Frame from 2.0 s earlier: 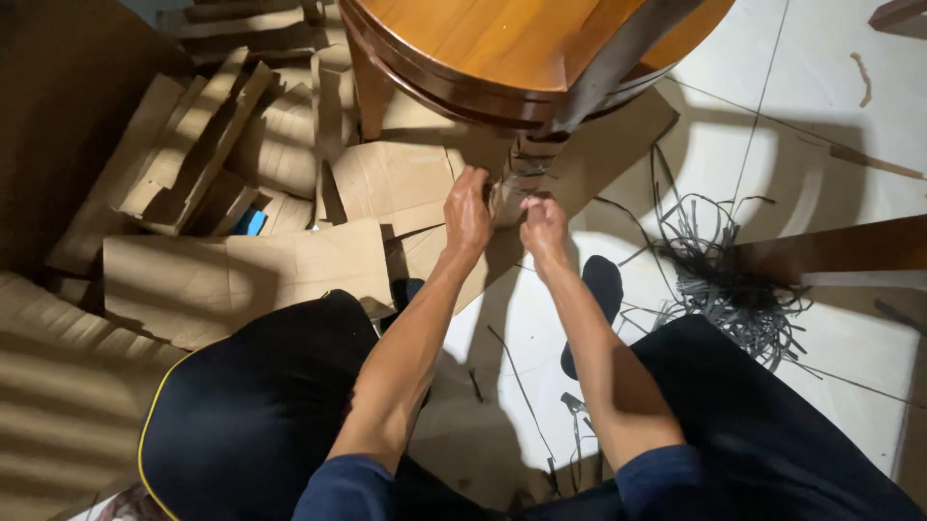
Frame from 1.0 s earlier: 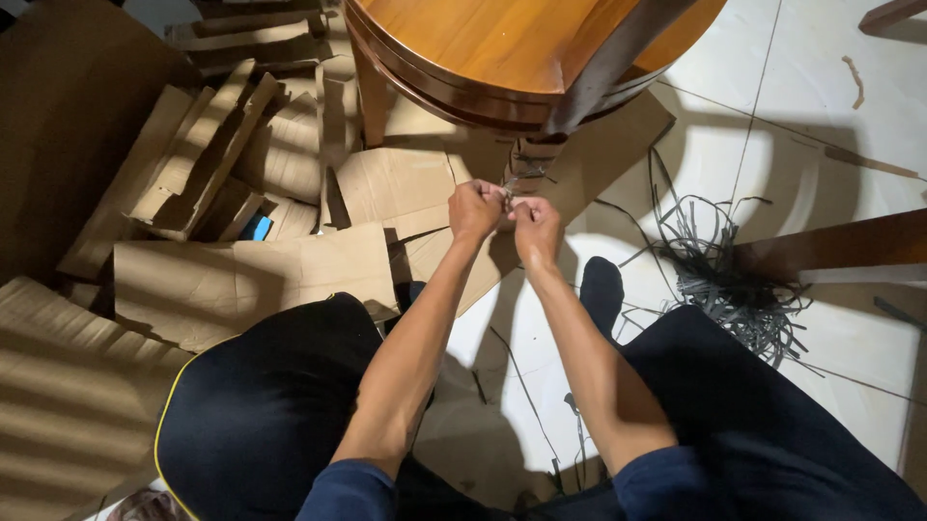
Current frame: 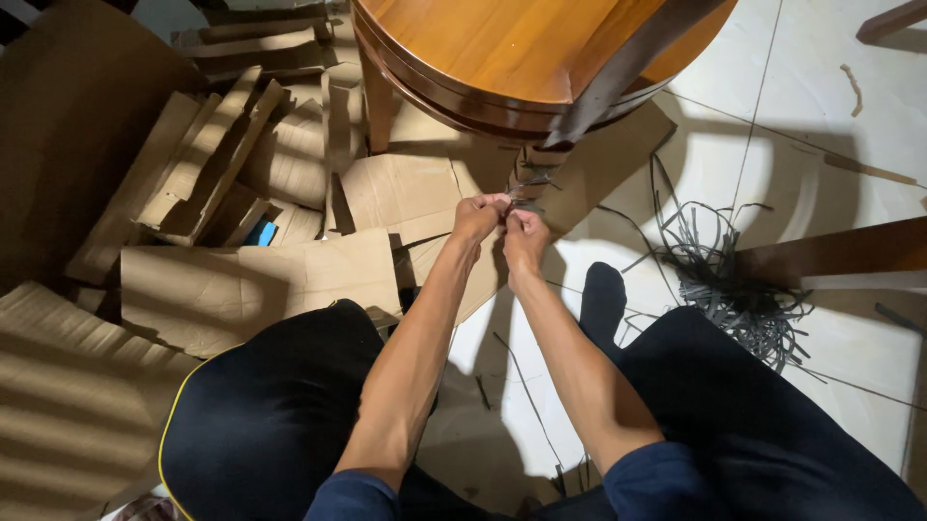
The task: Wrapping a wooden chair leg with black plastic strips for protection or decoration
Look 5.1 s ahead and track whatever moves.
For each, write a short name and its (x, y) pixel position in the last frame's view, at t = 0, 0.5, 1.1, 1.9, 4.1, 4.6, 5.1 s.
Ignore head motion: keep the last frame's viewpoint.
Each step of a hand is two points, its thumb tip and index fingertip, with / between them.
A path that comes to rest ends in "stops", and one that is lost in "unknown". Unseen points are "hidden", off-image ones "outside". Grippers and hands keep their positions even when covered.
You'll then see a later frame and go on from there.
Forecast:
left hand: (508, 205)/(510, 200) (507, 207)/(511, 205) (507, 208)/(501, 198) (492, 194)/(489, 191) unknown
right hand: (511, 214)/(509, 212) (515, 212)/(513, 214) (516, 203)/(511, 209) (528, 206)/(526, 208) (524, 280)/(531, 276) (521, 277)/(529, 271) (600, 270)/(606, 260)

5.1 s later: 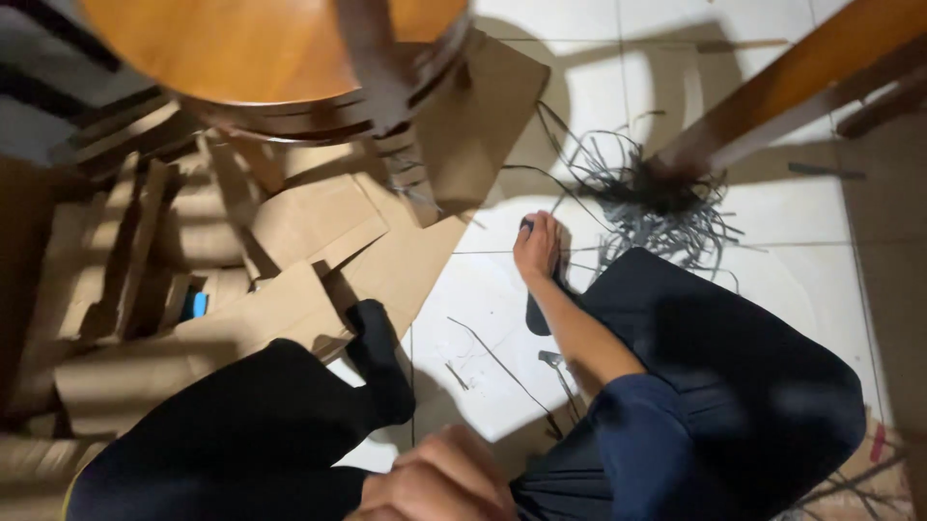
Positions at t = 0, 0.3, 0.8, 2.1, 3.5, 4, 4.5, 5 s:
black plastic strip: hidden hidden hidden (319, 363) (402, 225) stops
left hand: (375, 484)/outside (546, 406)/(546, 412) (487, 387)/(489, 395) (283, 378)/(285, 364) (411, 233)/(396, 222) (397, 220)/(395, 218) (413, 232)/(402, 224) (394, 216)/(396, 221)
right hand: (525, 230)/(526, 219) (554, 235)/(550, 236) (544, 213)/(558, 203) (343, 346)/(341, 360) (426, 238)/(445, 221) (442, 226)/(461, 239) (421, 225)/(435, 238) (431, 230)/(437, 241)

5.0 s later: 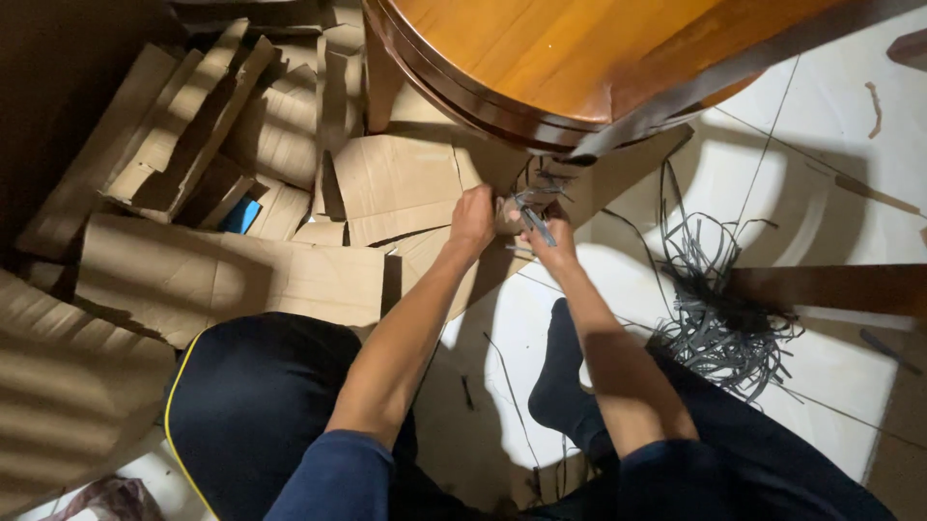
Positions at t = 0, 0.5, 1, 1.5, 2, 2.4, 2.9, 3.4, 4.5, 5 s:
black plastic strip: (504, 211) (508, 226) (509, 225) (508, 226) (512, 224) (508, 223) (507, 218) (515, 227) (507, 221) (504, 230)
left hand: (498, 201)/(494, 206) (499, 220)/(502, 219) (509, 218)/(513, 213) (506, 220)/(507, 214) (509, 223)/(510, 215) (506, 215)/(504, 220) (504, 215)/(503, 224) (510, 225)/(505, 221) (497, 215)/(499, 213) (498, 218)/(501, 214)
right hand: (526, 231)/(526, 244) (525, 238)/(514, 239) (492, 254)/(480, 253) (521, 229)/(513, 229) (520, 220)/(524, 218) (532, 220)/(530, 220) (509, 215)/(509, 217) (531, 227)/(532, 220) (527, 232)/(530, 222) (500, 239)/(502, 237)

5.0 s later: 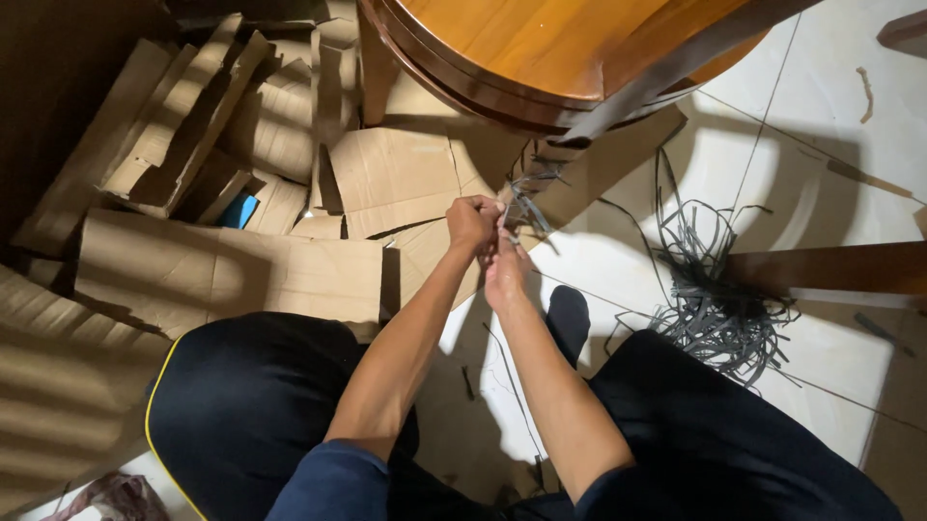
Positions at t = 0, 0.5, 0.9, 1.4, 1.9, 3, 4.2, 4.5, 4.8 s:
black plastic strip: (504, 224) (510, 224) (506, 222) (509, 216) (508, 215) (509, 203) (508, 208) (503, 207) (507, 214)
right hand: (500, 233)/(503, 231) (494, 231)/(495, 229) (510, 223)/(516, 222) (507, 214)/(516, 212) (504, 224)/(509, 210) (539, 213)/(521, 207) (516, 220)/(518, 216) (505, 235)/(505, 225) (528, 227)/(522, 222)

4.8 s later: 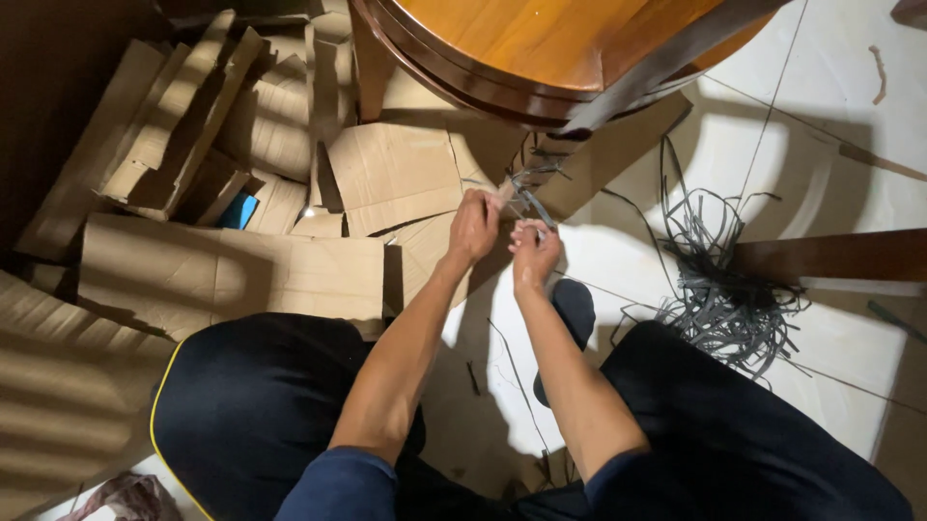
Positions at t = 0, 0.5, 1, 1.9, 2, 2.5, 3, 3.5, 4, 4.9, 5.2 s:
right hand: (529, 228)/(522, 223) (519, 228)/(520, 222) (528, 227)/(535, 222) (518, 229)/(520, 224) (519, 218)/(526, 214) (507, 206)/(506, 202) (514, 206)/(516, 209) (507, 222)/(500, 215) (542, 225)/(532, 224) (526, 231)/(514, 229) (506, 234)/(497, 232)

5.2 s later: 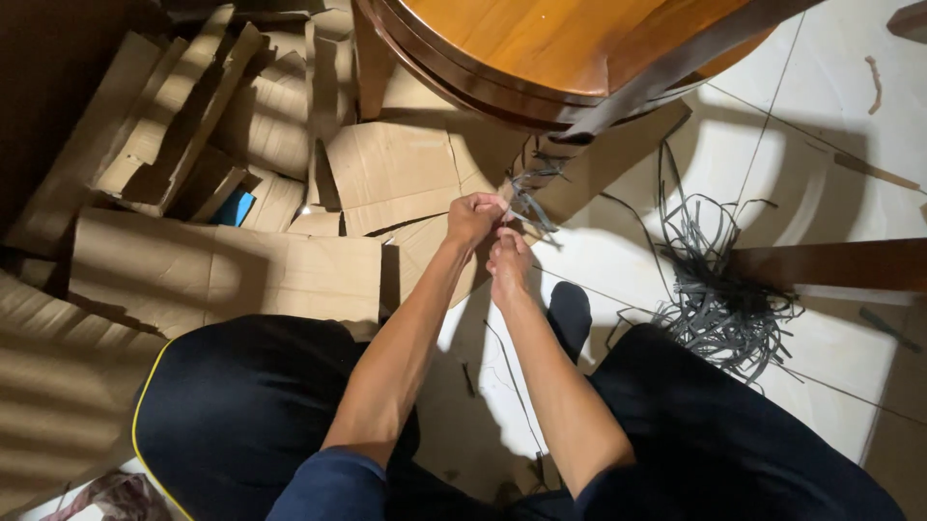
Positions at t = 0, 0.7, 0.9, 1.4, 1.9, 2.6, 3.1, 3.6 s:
black plastic strip: (508, 217) (508, 220) (508, 218) (513, 207) (510, 210) (512, 201) (508, 199) (521, 197)
left hand: (505, 210)/(504, 200) (513, 210)/(509, 198) (514, 208)/(508, 198) (509, 211)/(509, 207) (507, 211)/(507, 206) (503, 208)/(507, 196) (495, 198)/(500, 196) (463, 150)/(456, 143)
right hand: (506, 232)/(498, 230) (510, 215)/(514, 209) (516, 211)/(522, 209) (507, 202)/(515, 224) (512, 205)/(526, 204) (513, 202)/(518, 200) (527, 203)/(521, 201) (616, 216)/(599, 216)

